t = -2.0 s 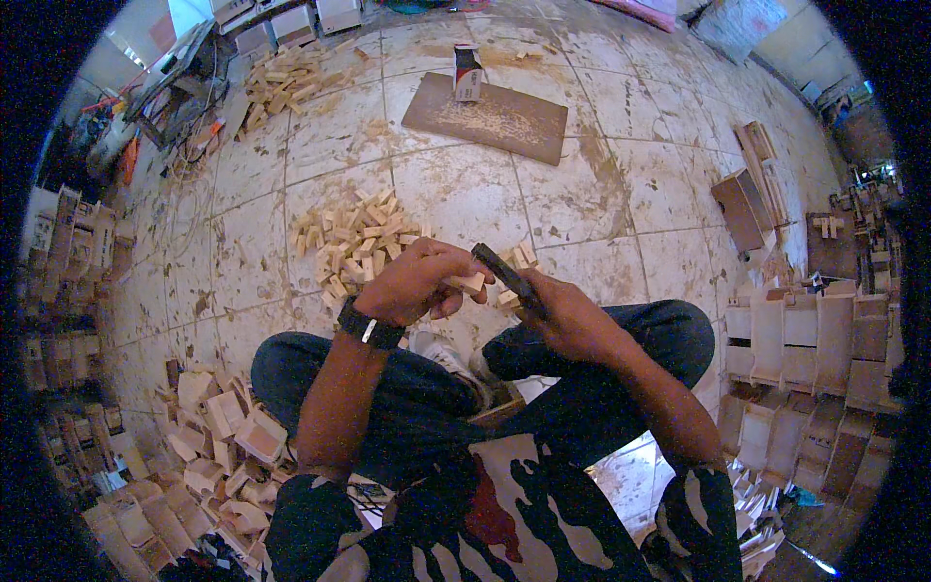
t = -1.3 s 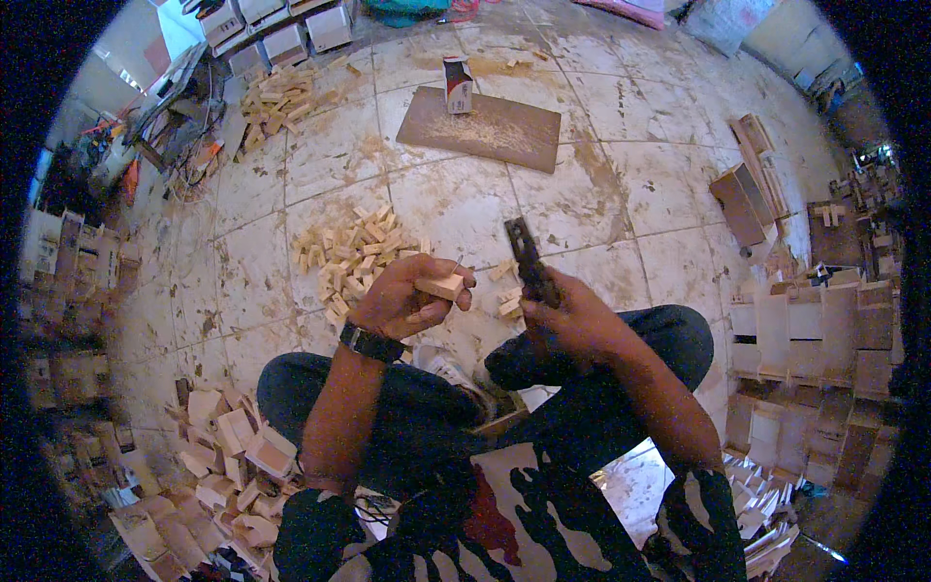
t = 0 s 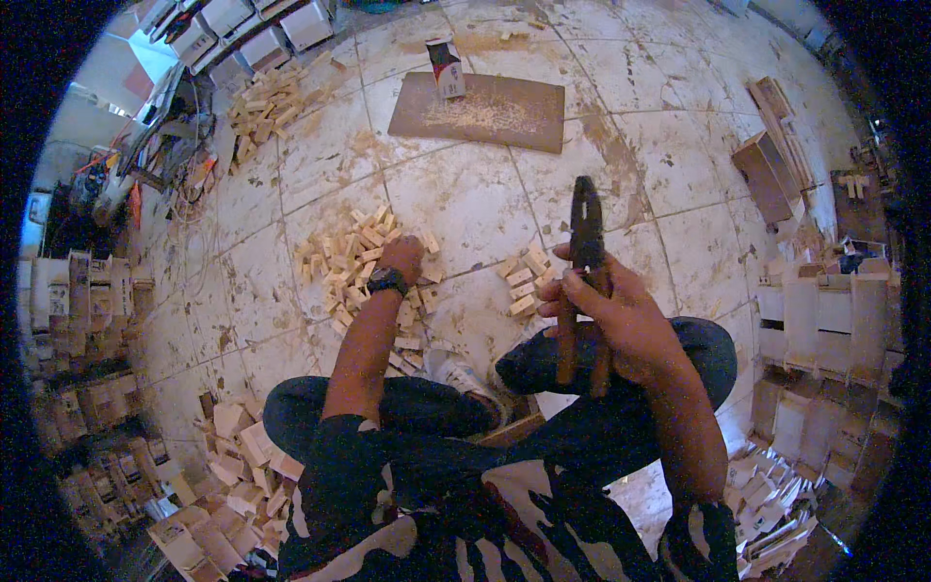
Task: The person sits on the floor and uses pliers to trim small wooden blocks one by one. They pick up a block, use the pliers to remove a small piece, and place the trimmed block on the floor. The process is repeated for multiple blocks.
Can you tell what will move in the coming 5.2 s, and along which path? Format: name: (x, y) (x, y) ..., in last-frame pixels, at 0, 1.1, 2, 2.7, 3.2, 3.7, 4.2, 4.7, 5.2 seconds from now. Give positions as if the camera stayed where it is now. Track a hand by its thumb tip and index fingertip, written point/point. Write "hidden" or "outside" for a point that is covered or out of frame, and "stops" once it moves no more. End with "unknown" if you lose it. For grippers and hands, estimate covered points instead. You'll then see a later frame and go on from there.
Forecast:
dark pliers with brown handles: (586, 274) (530, 282) (537, 285) (525, 263) (515, 295) (518, 299) (517, 299) (519, 296) (521, 286)
small wooden block: hidden (445, 220) (440, 264) (426, 242) (431, 248) (430, 252) (430, 261) (427, 253) (440, 253)
left hand: (412, 256)/(412, 248) (456, 232)/(430, 212) (469, 264)/(457, 256) (448, 246)/(451, 249) (450, 256)/(450, 241) (458, 265)/(455, 254) (457, 267)/(454, 252) (457, 265)/(452, 254) (466, 258)/(455, 247)
right hand: (566, 275)/(561, 257) (521, 326)/(523, 282) (538, 316)/(540, 287) (534, 286)/(538, 257) (507, 341)/(513, 311) (514, 346)/(512, 316) (516, 348)/(511, 314) (523, 341)/(516, 290) (523, 330)/(523, 292)

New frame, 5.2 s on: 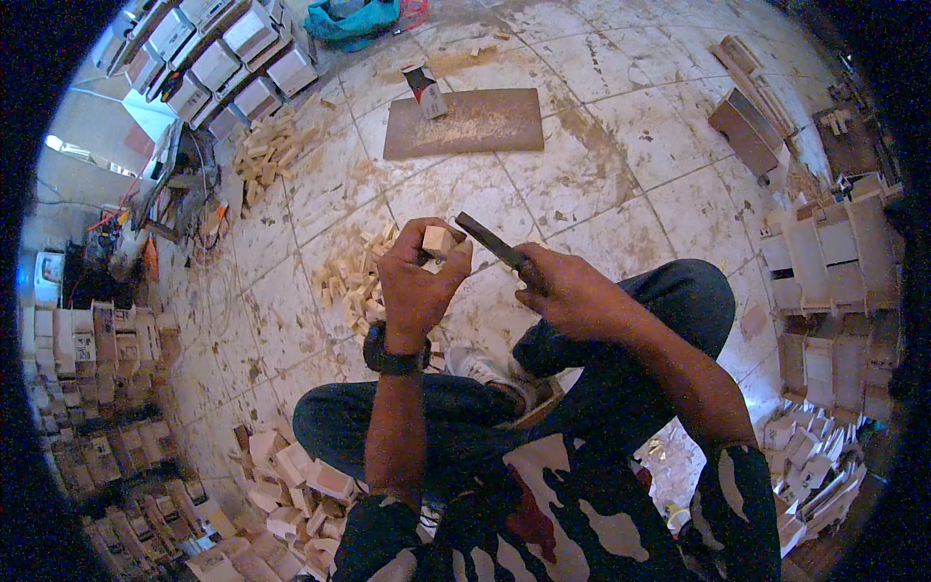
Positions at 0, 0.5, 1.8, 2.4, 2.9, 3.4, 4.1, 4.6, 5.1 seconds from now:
dark pliers with brown handles: (514, 260) (519, 254) (520, 265) (520, 260) (522, 243) (553, 228) (644, 177) (635, 172) (617, 186)
left hand: (459, 241)/(448, 233) (464, 233)/(449, 218) (441, 239)/(446, 226) (445, 238)/(454, 228) (459, 233)/(461, 232) (425, 230)/(447, 219) (492, 269)/(479, 256) (443, 257)/(428, 248) (437, 265)/(434, 251)
right hand: (522, 299)/(518, 267) (528, 288)/(525, 252) (522, 305)/(515, 270) (526, 298)/(517, 247) (538, 257)/(535, 227) (536, 262)/(540, 239) (619, 196)/(616, 178) (612, 198)/(613, 180) (595, 203)/(598, 191)

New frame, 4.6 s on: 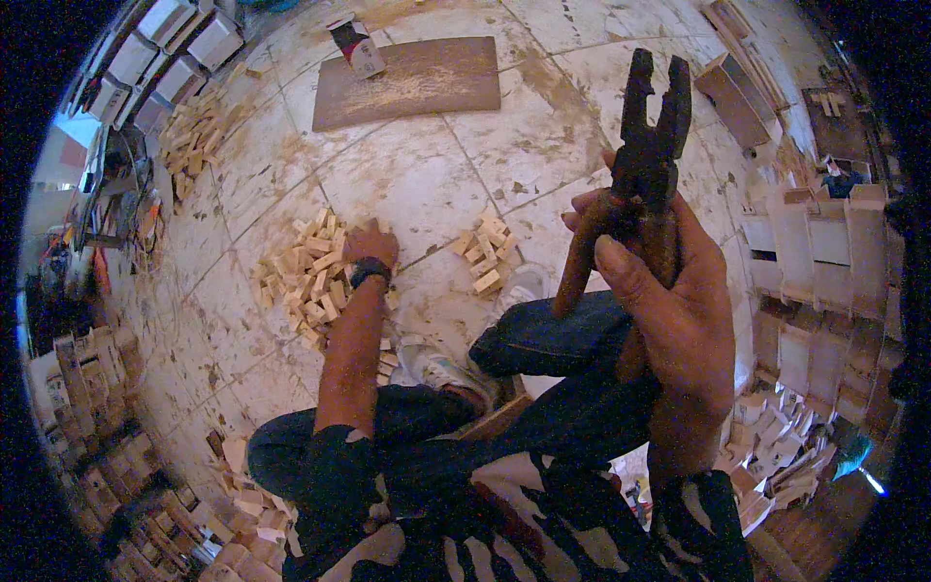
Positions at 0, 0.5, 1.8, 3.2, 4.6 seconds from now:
dark pliers with brown handles: (640, 201) (607, 208) (474, 270) (479, 266) (465, 271)
small wooden block: hidden hidden (343, 238) (352, 266) (364, 309)
left hand: (387, 237)/(371, 227) (383, 243)/(379, 227) (314, 259)/(361, 208) (375, 258)/(348, 239) (353, 279)/(376, 298)
right hand: (603, 245)/(603, 202) (574, 240)/(576, 205) (467, 322)/(470, 255) (474, 315)/(481, 271) (469, 311)/(457, 264)

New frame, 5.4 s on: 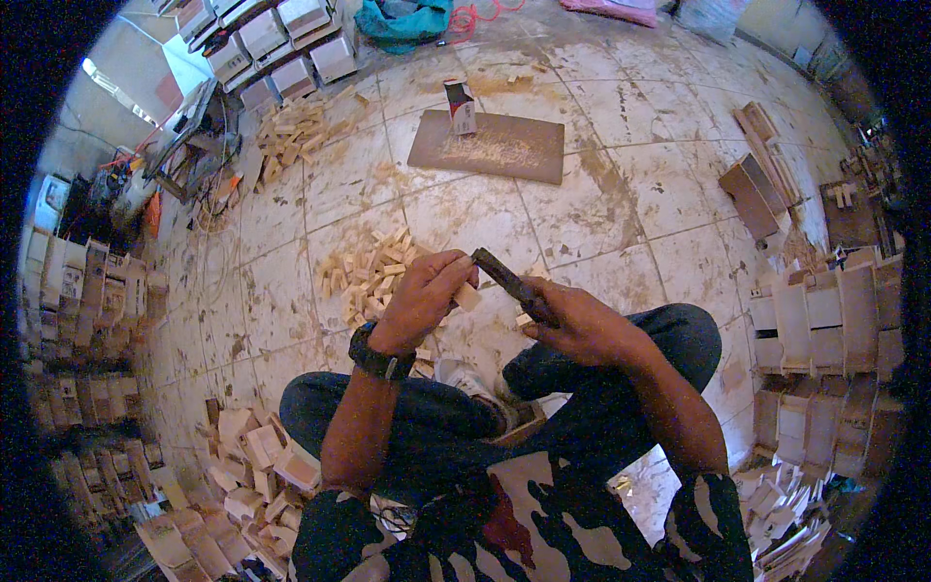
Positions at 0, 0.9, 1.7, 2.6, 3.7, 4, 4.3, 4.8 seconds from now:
dark pliers with brown handles: (524, 295) (526, 292) (526, 288) (530, 299) (667, 224) (656, 224) (641, 232) (578, 244)
small wooden block: hidden hidden hidden hidden hidden hidden (461, 258) (479, 185)
left hand: (470, 260)/(471, 288) (475, 257)/(479, 284) (473, 259)/(483, 280) (462, 265)/(468, 284) (412, 268)/(417, 247) (431, 266)/(433, 256) (460, 263)/(455, 247) (468, 188)/(492, 179)
right hand: (528, 333)/(521, 293) (530, 331)/(520, 289) (534, 320)/(526, 273) (524, 323)/(525, 302) (642, 235)/(648, 216) (633, 233)/(638, 217) (616, 241)/(619, 229) (559, 269)/(570, 249)

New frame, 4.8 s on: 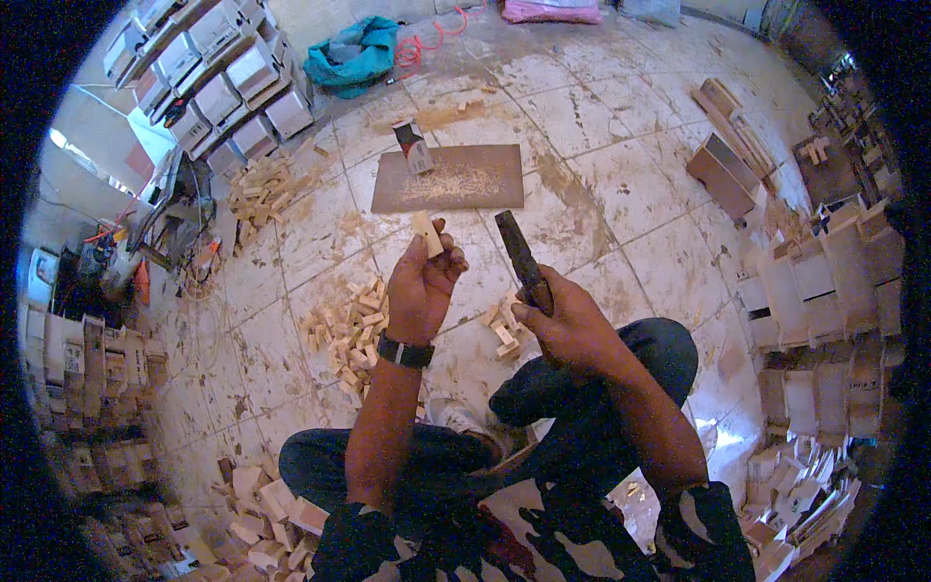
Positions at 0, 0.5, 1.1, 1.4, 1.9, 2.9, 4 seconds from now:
dark pliers with brown handles: (531, 276) (695, 215) (673, 249) (678, 253) (679, 257) (674, 246) (604, 254)
small wooden block: (426, 234) hidden hidden hidden hidden (511, 254) (490, 276)
left hand: (416, 239)/(439, 225) (456, 291)/(451, 293) (531, 279)/(530, 277) (528, 277)/(526, 276) (533, 280)/(529, 280) (528, 256)/(526, 258) (470, 250)/(507, 262)
right hand: (514, 306)/(525, 282) (675, 205)/(675, 195) (644, 254)/(658, 250) (643, 255)/(656, 253) (643, 257)/(655, 258) (638, 250)/(647, 248) (565, 266)/(578, 257)

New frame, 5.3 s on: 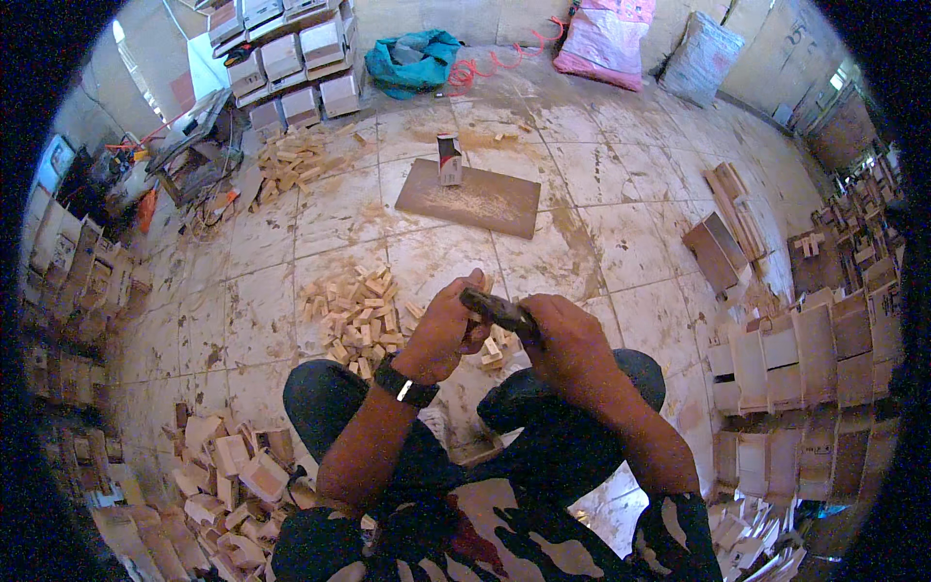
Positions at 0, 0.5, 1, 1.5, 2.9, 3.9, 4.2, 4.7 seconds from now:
dark pliers with brown handles: (516, 319) (551, 256) (519, 232) (506, 235) (537, 246) (478, 311) (478, 305) (479, 302)
small wooden block: (476, 311) (464, 248) (452, 243) (438, 247) (459, 250) (424, 256) (424, 249) (430, 251)
left hand: (484, 281)/(489, 300) (451, 218)/(483, 241) (449, 207)/(470, 231) (426, 220)/(453, 240) (452, 253)/(462, 238) (411, 250)/(423, 247) stops
right hand: (525, 327)/(526, 316) (513, 278)/(525, 273) (502, 257)/(516, 247) (488, 260)/(500, 248) (507, 236)/(516, 240) (478, 343)/(484, 302) (480, 331)/(485, 293) (482, 325)/(485, 290)

